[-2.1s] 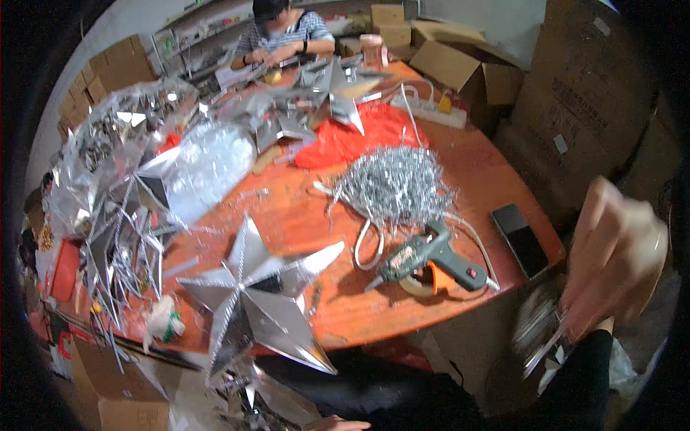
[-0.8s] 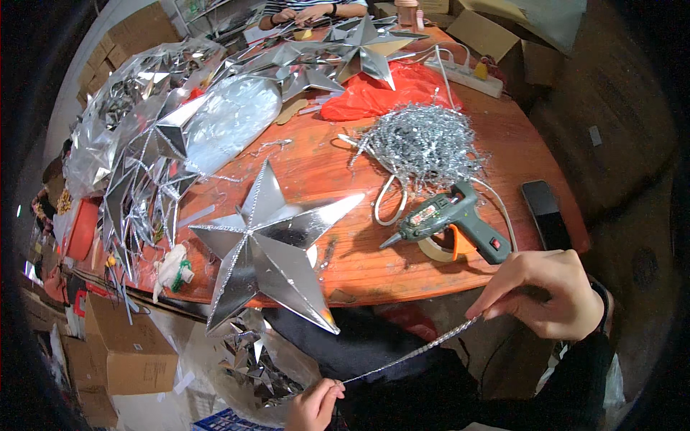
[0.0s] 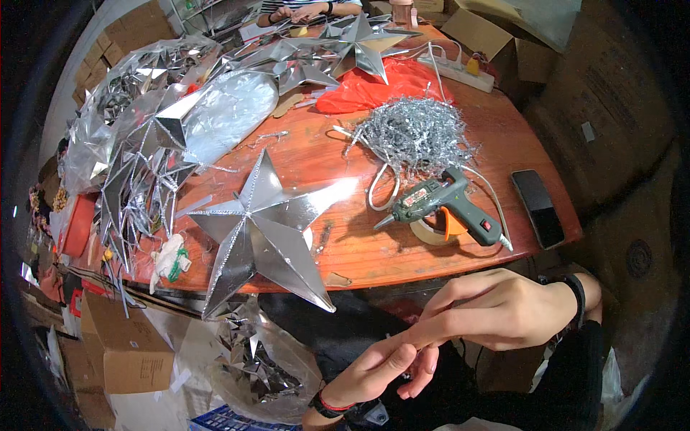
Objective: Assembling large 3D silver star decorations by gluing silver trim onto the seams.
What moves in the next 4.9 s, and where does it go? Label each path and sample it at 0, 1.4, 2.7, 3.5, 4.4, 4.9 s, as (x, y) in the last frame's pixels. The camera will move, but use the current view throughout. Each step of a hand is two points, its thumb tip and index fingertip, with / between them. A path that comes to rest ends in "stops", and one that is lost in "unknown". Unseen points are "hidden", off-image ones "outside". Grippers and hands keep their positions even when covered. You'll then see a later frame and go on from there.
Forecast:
silver trim strand: hidden (277, 335) (289, 283) (279, 284) stops
left hand: (405, 346)/(432, 365) (361, 351)/(367, 359) (373, 335)/(384, 339) stops
right hand: (457, 338)/(419, 330) (292, 248)/(285, 231) (268, 208)/(267, 201) (269, 209)/(265, 204) (272, 212)/(275, 212) (282, 219)/(275, 212)

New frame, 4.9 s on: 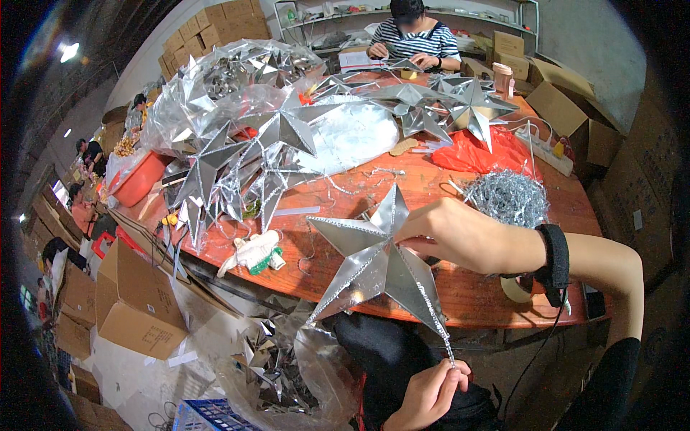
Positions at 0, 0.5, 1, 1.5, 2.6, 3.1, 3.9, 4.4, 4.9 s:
silver trim strand: (429, 303) (426, 307) (431, 307) (427, 305) (424, 299) (415, 294) stops
left hand: (456, 369)/(462, 373) (456, 372)/(460, 373) (457, 369)/(462, 375) (457, 367)/(461, 373) (444, 353)/(450, 360) (388, 368)/(395, 353) outside outside outside/(302, 414)

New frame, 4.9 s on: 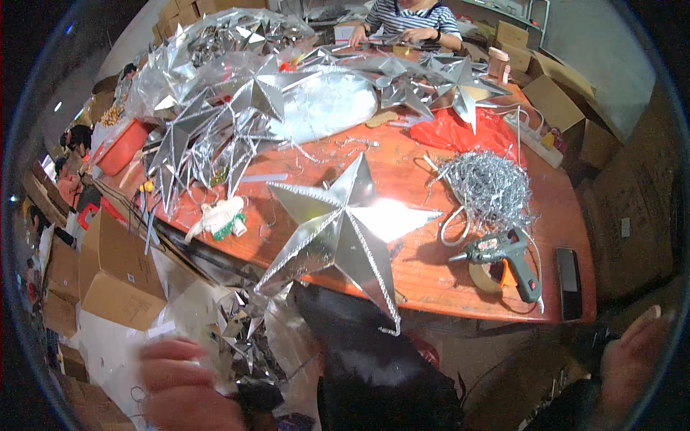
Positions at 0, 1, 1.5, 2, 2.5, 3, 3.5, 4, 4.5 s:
large silver 3D star: (345, 212) (346, 219) (343, 223) (349, 218) (353, 218) (349, 220) (345, 218) (352, 228) (356, 225)
green hot glue gun: (505, 252) (505, 252) (505, 252) (505, 252) (505, 252) (502, 250) (525, 244) (453, 245) (442, 237)
silver trim strand: (376, 269) (317, 278) (320, 275) (318, 267) (314, 260) (312, 268) (317, 275) (322, 282) (326, 281)
left hand: (237, 426)/(242, 383) (276, 283)/(319, 275) (332, 323)/(301, 263) (326, 307)/(305, 264) (301, 331)/(246, 288) (371, 310)/(386, 290) (382, 278)/(393, 317) (382, 295)/(391, 318) (378, 299)/(390, 299)

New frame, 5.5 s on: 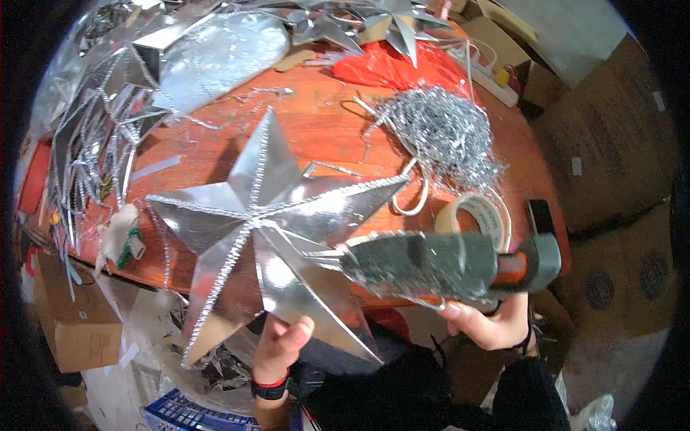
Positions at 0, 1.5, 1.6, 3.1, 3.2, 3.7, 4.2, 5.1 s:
large silver 3D star: (256, 224) (264, 223) (265, 223) (247, 234) (245, 237) (249, 229) (256, 227) (258, 219)
green hot glue gun: (442, 266) (473, 322) (476, 323) (490, 255) (484, 239) (489, 228) stops
silver trim strand: hidden hidden hidden hidden hidden hidden (459, 124) (528, 30)
left hand: (304, 323)/(308, 302) (319, 315)/(328, 282) (317, 316)/(326, 284) (288, 326)/(293, 297) (272, 321)/(300, 292) (284, 305)/(311, 279) (278, 297)/(302, 270) (281, 294)/(291, 265)
right hand: (432, 320)/(441, 268) (469, 347)/(470, 324) (470, 350)/(469, 328) (499, 278)/(507, 253) (503, 251)/(504, 242) (511, 149)/(514, 139) (464, 128)/(461, 123) outside

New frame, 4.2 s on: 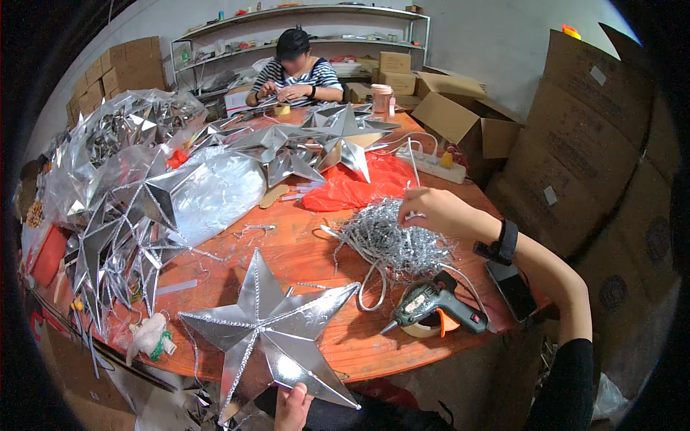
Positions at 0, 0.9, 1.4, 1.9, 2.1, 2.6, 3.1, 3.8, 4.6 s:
silver trim strand: (403, 224) (429, 129) (474, 103) outside outside (397, 416) (396, 415) (345, 394) (335, 375)
left hand: (285, 379)/(303, 361) (287, 378)/(294, 358) (283, 383)/(311, 380) outside outside/(370, 417) (384, 422)/(384, 420) (383, 422)/(379, 422) outside (413, 428)/(415, 428)
right hand: (408, 226)/(406, 222) (452, 65)/(443, 63) (509, 63)/(489, 61) outside outside (429, 417)/(408, 415) (421, 421)/(413, 408) (332, 361)/(320, 343) (279, 319)/(278, 307)

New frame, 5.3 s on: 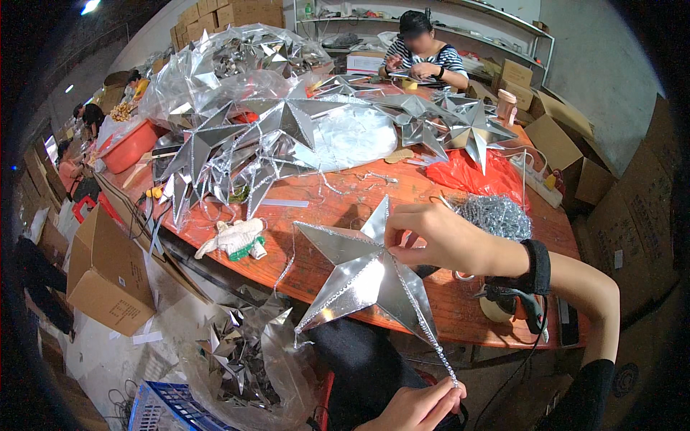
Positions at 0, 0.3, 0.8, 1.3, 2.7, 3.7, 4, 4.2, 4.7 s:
silver trim strand: (424, 319) (423, 318) (424, 318) (425, 320) (420, 318) (413, 304) stops
left hand: (459, 395)/(460, 395) (457, 392)/(459, 392) (457, 393)/(459, 393) (459, 395)/(462, 394) (450, 391)/(452, 392) (347, 368)/(354, 359) (264, 352)/(276, 347) (289, 335)/(274, 303) (314, 323)/(297, 301)
right hand: (399, 254)/(398, 243) (405, 252)/(403, 242) (408, 257)/(399, 249) (408, 258)/(398, 249) (402, 258)/(391, 250) (632, 325)/(626, 304) (504, 399)/(502, 390) (471, 388)/(466, 395) (445, 383)/(442, 386)

